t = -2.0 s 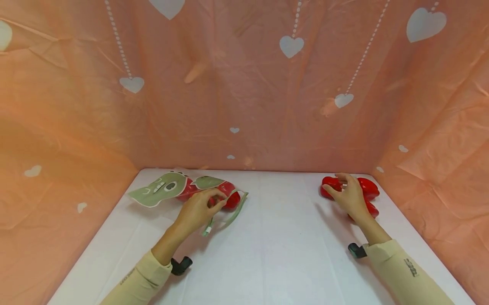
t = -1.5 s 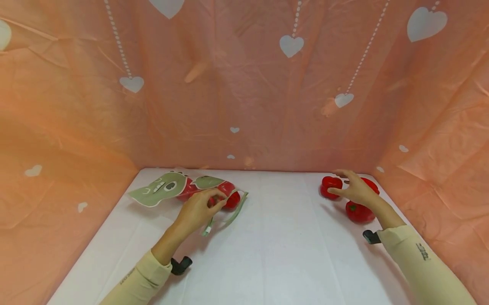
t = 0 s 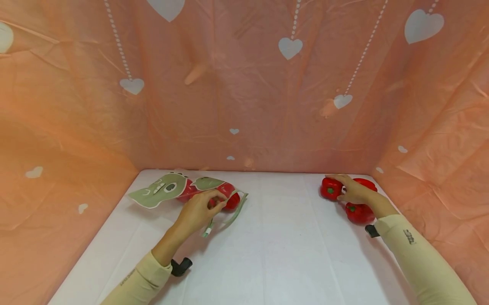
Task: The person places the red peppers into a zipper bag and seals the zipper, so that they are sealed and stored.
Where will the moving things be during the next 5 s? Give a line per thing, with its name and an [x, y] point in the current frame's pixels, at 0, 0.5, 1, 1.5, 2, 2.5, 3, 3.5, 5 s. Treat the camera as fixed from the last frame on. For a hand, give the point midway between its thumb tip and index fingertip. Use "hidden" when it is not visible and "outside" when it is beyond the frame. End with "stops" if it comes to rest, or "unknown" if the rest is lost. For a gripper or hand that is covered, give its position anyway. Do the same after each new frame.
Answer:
red bell pepper: [331, 189] [329, 190] [329, 191] [327, 193] [315, 193] [299, 197] [283, 202] [269, 203] [233, 215]
right hand: [329, 189] [329, 191] [330, 191] [327, 192] [315, 192] [299, 197] [284, 202] [270, 205] [234, 216]

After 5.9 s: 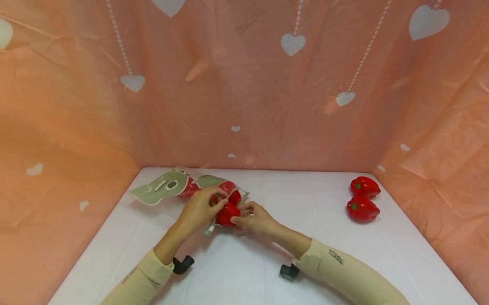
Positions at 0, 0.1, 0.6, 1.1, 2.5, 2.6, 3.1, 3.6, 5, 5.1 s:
red bell pepper: [228, 214] [227, 215] [226, 214] [225, 213] [222, 211] [222, 211] [222, 210] stops
right hand: [233, 215] [232, 215] [232, 216] [231, 213] [223, 214] [223, 214] [224, 211] [221, 211] [250, 211] [255, 211]

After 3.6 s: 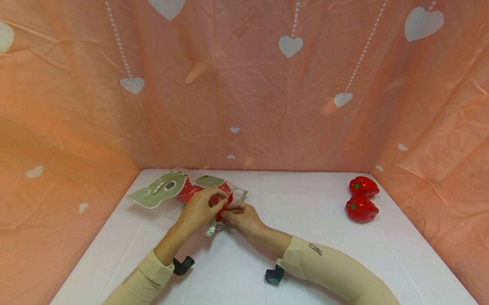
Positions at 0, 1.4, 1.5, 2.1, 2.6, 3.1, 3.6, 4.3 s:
right hand: [220, 212] [250, 212] [255, 212] [284, 211] [306, 208] [326, 201] [347, 199] [359, 204]

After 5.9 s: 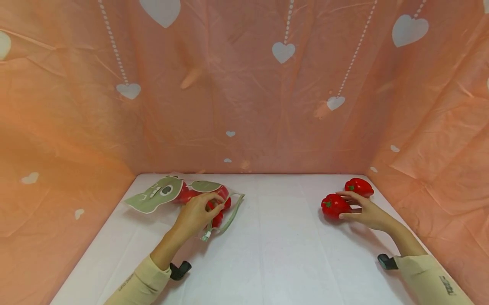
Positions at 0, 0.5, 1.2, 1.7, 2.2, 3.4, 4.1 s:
red bell pepper: [335, 207] [317, 204] [295, 207] [280, 210] [266, 214] [238, 220] [231, 221]
right hand: [337, 205] [318, 202] [295, 206] [280, 210] [265, 215] [235, 219] [237, 223]

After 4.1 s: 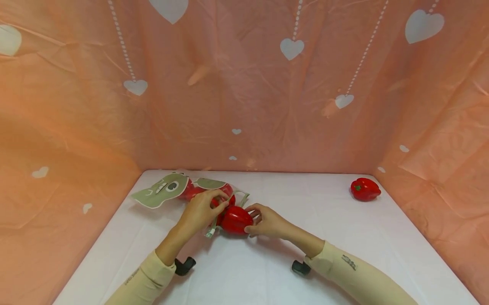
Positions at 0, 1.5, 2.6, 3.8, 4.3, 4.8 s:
red bell pepper: [236, 219] [227, 217] [223, 214] [235, 208] [232, 203] [231, 200]
right hand: [242, 222] [231, 219] [225, 215] [241, 212] [238, 204] [236, 200]

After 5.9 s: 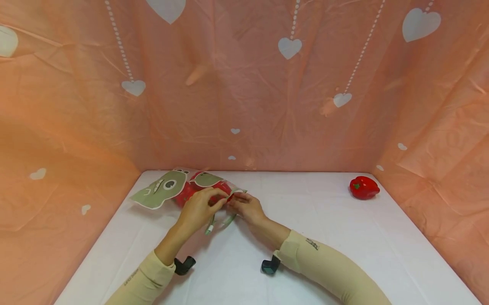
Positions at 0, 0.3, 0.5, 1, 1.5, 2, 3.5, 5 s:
right hand: [228, 199] [229, 202] [232, 203] [250, 203] [277, 197] [306, 192] [359, 183] [364, 188]

